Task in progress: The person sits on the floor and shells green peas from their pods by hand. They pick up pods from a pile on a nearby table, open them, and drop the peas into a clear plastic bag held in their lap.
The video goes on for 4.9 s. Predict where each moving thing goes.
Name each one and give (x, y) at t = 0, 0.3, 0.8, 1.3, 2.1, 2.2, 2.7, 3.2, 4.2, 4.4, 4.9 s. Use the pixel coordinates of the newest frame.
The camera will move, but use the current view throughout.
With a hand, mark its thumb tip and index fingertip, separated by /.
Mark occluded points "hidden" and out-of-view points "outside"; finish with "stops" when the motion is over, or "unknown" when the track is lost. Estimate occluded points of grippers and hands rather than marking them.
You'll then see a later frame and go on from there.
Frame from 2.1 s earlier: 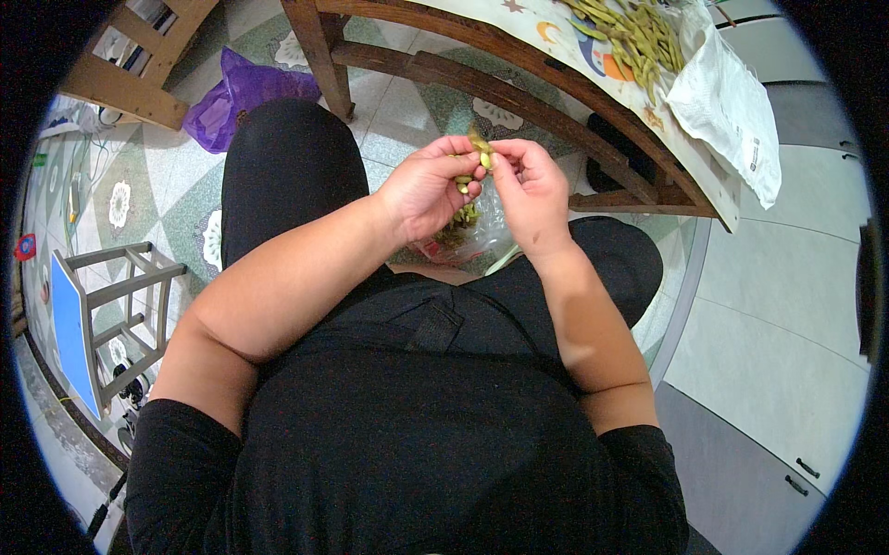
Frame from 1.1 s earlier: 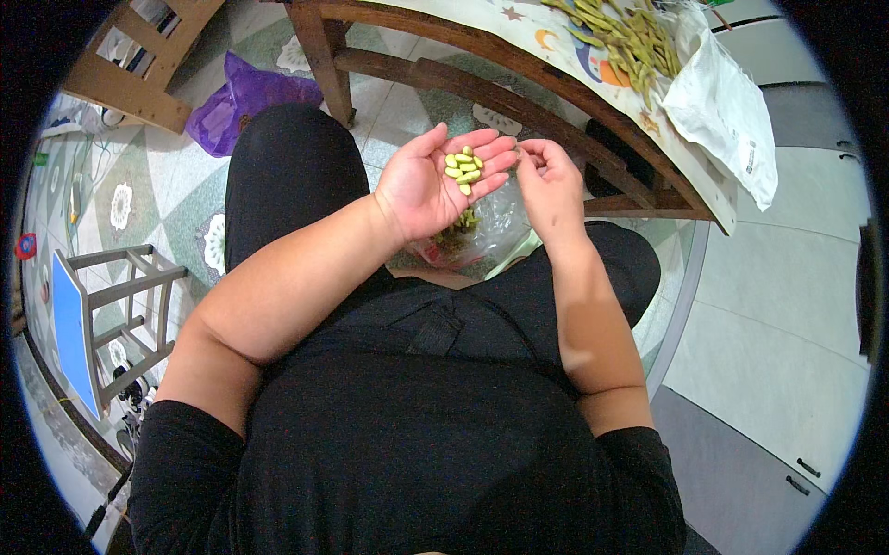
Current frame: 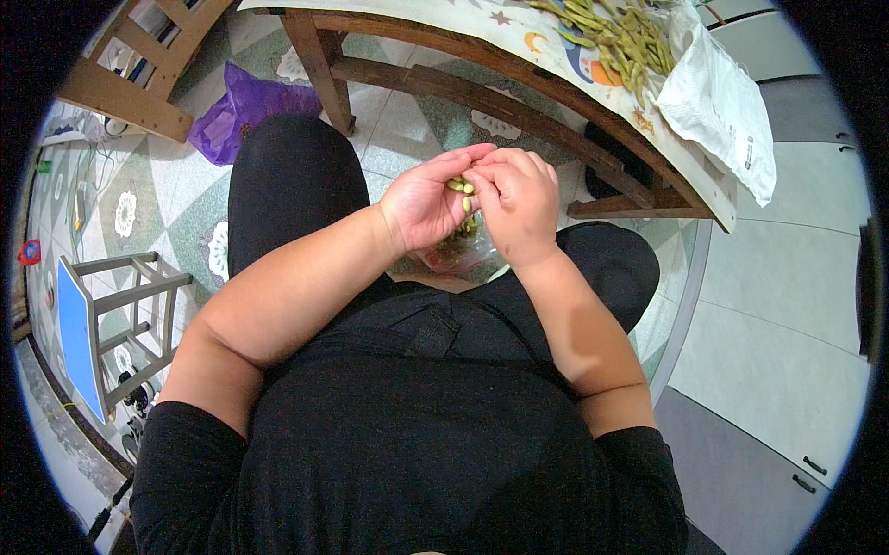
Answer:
handful of shelled green beans: (461, 187) (467, 180) (431, 72) hidden hidden hidden hidden hidden hidden hidden hidden
green bean pod: hidden hidden outside outside outside outside outside (505, 48) (483, 183) (482, 187) (479, 180)
left hand: (465, 152)/(489, 150) (461, 148)/(490, 149) (410, 41)/(453, 31) outside outside outside outside (490, 54)/(488, 42) (487, 172)/(484, 173) (488, 174)/(487, 177) (477, 159)/(479, 171)
right hand: (478, 177)/(485, 176) (498, 159)/(503, 161) (509, 157)/(511, 159) (503, 173)/(503, 168) (493, 184)/(495, 187) (490, 185)/(493, 188) (485, 190)/(484, 189) (521, 172)/(524, 169) (492, 185)/(486, 191) (494, 187)/(488, 192) (481, 184)/(481, 191)

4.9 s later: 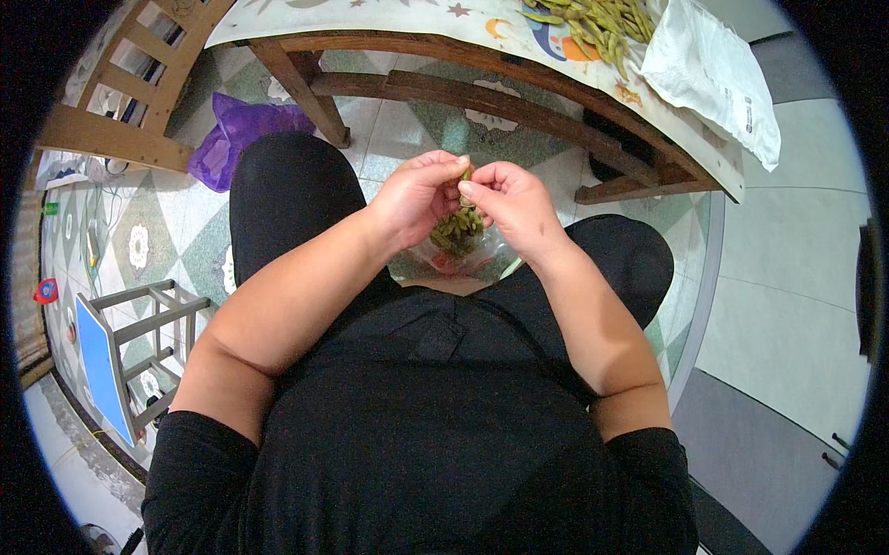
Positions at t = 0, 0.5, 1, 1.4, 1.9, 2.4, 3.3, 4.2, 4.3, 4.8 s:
green bean pod: (465, 178) (474, 171) (469, 175) (470, 172) (475, 168) (470, 165) (475, 153) (469, 163) (470, 163) (485, 155)
right hand: (466, 182)/(468, 189) (487, 162)/(479, 173) (474, 172)/(476, 173) (477, 172)/(482, 170) (481, 168)/(484, 172) (480, 171)/(482, 168) (485, 168)/(480, 168) (482, 169)/(478, 169) (480, 167)/(477, 165) (496, 161)/(490, 149)

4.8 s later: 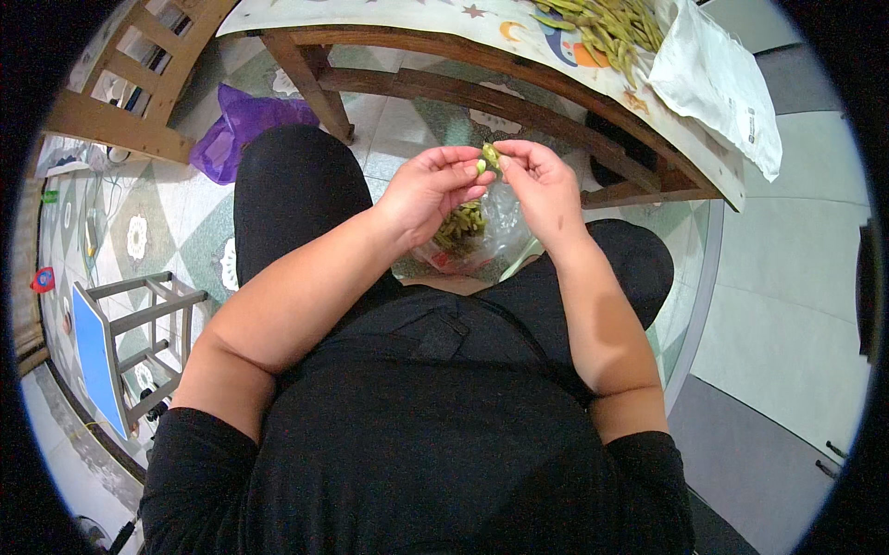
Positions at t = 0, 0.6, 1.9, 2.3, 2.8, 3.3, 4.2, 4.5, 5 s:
green bean pod: (554, 22) (554, 22) (554, 22) (554, 22) (556, 40) (475, 151) (480, 172) stops
left hand: (473, 162)/(478, 155) (479, 169)/(477, 158) (468, 174)/(474, 171) (487, 191)/(477, 199) (472, 160)/(477, 156) (466, 148)/(469, 153) (476, 163)/(479, 158) (476, 170)/(475, 168) (470, 165)/(473, 165)
right hand: (502, 162)/(496, 150) (498, 177)/(492, 165) (504, 189)/(513, 187) (571, 47)/(570, 42) (556, 55)/(554, 51) (484, 166)/(480, 147) (487, 168)/(483, 179) stops

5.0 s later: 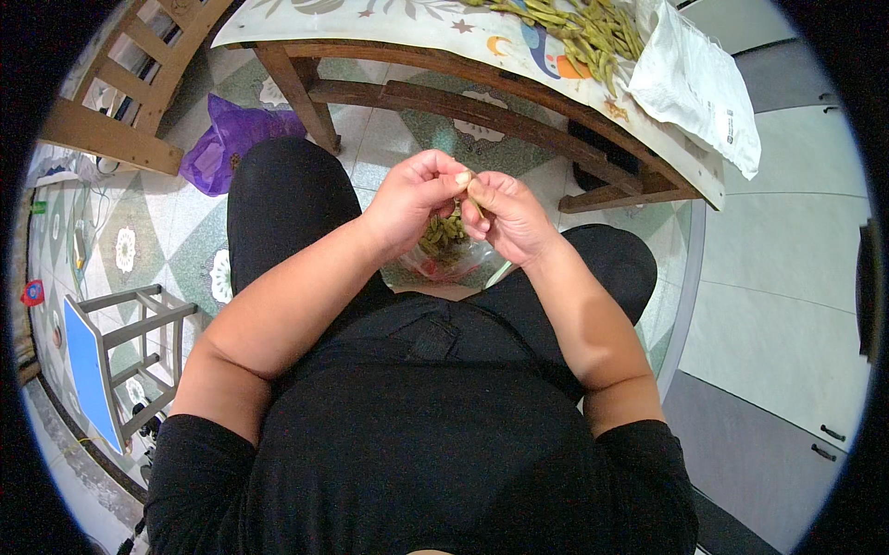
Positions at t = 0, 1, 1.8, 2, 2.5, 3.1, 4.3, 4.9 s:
green bean pod: (471, 187) (472, 172) (460, 169) (460, 166) (463, 173) (460, 173) hidden hidden
green bean pod: hidden hidden hidden hidden hidden hidden (580, 65) (477, 176)
left hand: (460, 175)/(464, 176) (465, 175)/(474, 170) (454, 170)/(458, 162) (455, 165)/(460, 165) (456, 158)/(462, 167) (454, 163)/(462, 169) (455, 169)/(461, 175) (472, 176)/(478, 165)
right hand: (477, 181)/(476, 193) (477, 183)/(472, 180) (464, 180)/(466, 171) (464, 173)/(461, 174) (471, 171)/(465, 177) (466, 178)/(471, 182) (581, 71)/(585, 75) (489, 181)/(482, 190)

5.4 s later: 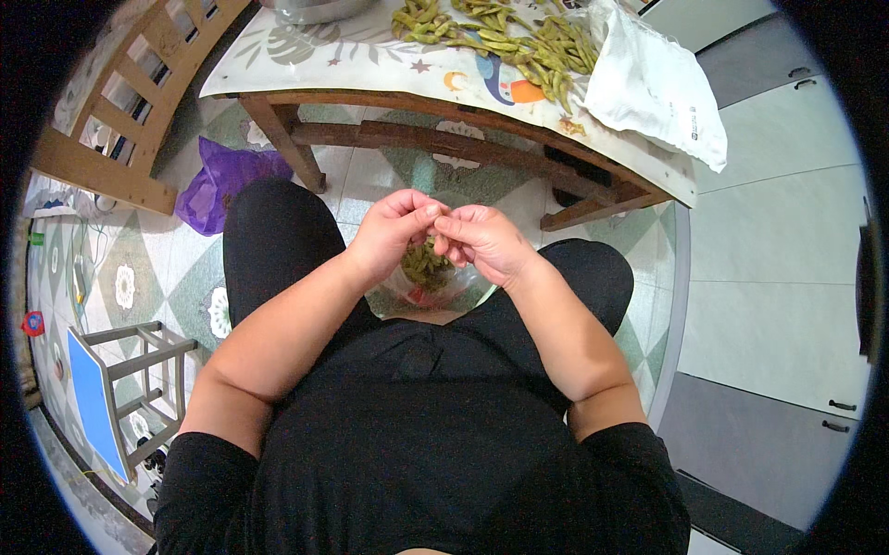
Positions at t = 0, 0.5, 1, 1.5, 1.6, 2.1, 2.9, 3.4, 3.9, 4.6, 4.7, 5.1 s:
left hand: (434, 207)/(439, 212) (431, 209)/(430, 214) (431, 205)/(433, 205) (426, 199)/(431, 206) (426, 197)/(430, 205) (404, 182)/(407, 187) (410, 189)/(418, 203) (420, 190)/(425, 206) (402, 177)/(411, 189) (433, 198)/(446, 197) (437, 204)/(448, 202) (432, 207)/(438, 211)
right hand: (442, 218)/(440, 235) (440, 216)/(432, 234) (439, 212)/(434, 230) (435, 216)/(435, 233) (434, 216)/(434, 233) (444, 224)/(454, 225) (538, 56)/(544, 59) (498, 82)/(504, 81) (478, 37)/(483, 29) (456, 217)/(448, 224) (455, 222)/(447, 229) (445, 219)/(438, 237)

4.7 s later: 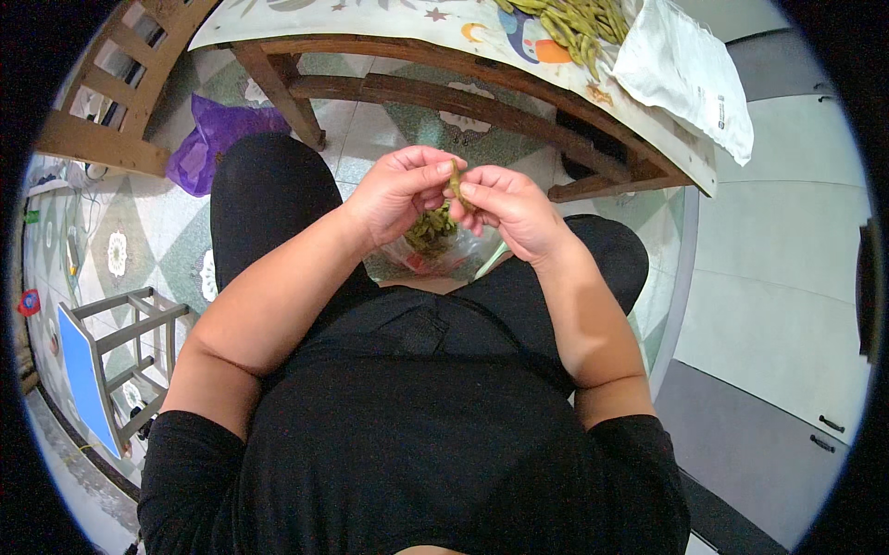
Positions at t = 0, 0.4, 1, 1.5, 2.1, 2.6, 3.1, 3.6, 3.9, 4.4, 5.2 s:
green bean pod: (457, 186) (451, 175) (448, 165) (449, 161) (443, 170) hidden hidden hidden hidden hidden hidden
green bean pod: hidden hidden hidden hidden hidden hidden (579, 41) (457, 150) (466, 155) (448, 180) (438, 180)
small handful of shelled green beans: hidden hidden hidden hidden (430, 194) (412, 184) hidden hidden hidden hidden hidden
left hand: (445, 164)/(457, 163) (439, 167)/(446, 172) (442, 168)/(443, 157) (442, 166)/(447, 173) (436, 169)/(448, 171) (418, 153)/(426, 167) (424, 153)/(435, 158) (428, 137)/(441, 143) (444, 164)/(447, 179) (443, 170)/(445, 165) (426, 155)/(429, 163)
right hand: (464, 185)/(454, 193) (453, 181)/(444, 201) (453, 173)/(445, 178) (457, 163)/(449, 162) (449, 173)/(448, 166) (474, 166)/(485, 171) (579, 43)/(589, 45) (481, 163)/(484, 154) (467, 160)/(462, 147) (446, 186)/(445, 192) (440, 172)/(441, 183)

